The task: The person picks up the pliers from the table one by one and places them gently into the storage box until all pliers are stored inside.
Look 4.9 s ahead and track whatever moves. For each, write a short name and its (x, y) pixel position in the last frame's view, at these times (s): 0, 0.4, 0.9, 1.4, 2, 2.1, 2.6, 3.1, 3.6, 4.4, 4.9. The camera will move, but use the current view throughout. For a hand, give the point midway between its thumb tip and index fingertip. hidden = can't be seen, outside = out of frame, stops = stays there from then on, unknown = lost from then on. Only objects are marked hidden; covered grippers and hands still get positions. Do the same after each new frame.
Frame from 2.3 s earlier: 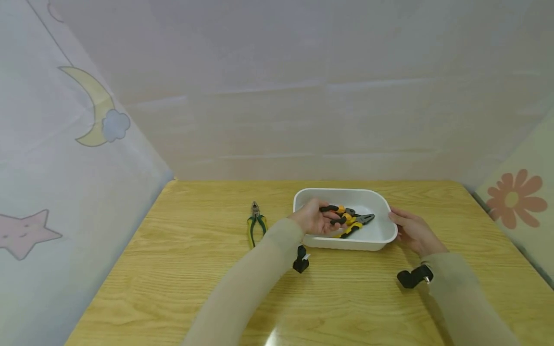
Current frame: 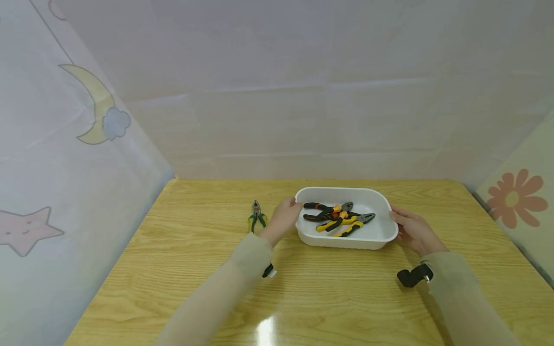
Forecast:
left hand: (304, 200) (294, 200) (285, 206) (274, 216) (270, 224) unknown

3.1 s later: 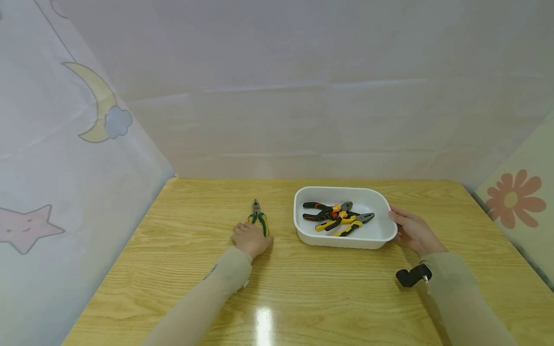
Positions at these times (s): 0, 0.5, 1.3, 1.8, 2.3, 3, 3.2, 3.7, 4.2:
green and yellow pliers: (258, 218) (258, 218) (254, 217) (255, 212) (260, 208) (272, 204) (275, 204) (284, 204) (291, 205)
left hand: (264, 232) (265, 240) (258, 220) (254, 211) (257, 208) (269, 203) (272, 202) (281, 203) (288, 202)

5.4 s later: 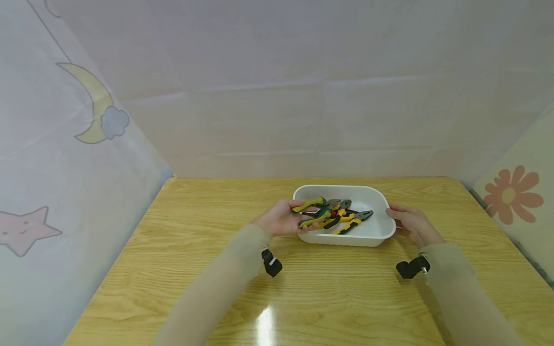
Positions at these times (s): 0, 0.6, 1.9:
green and yellow pliers: (317, 210) (336, 212) (346, 221)
left hand: (317, 206) (335, 208) (331, 206)

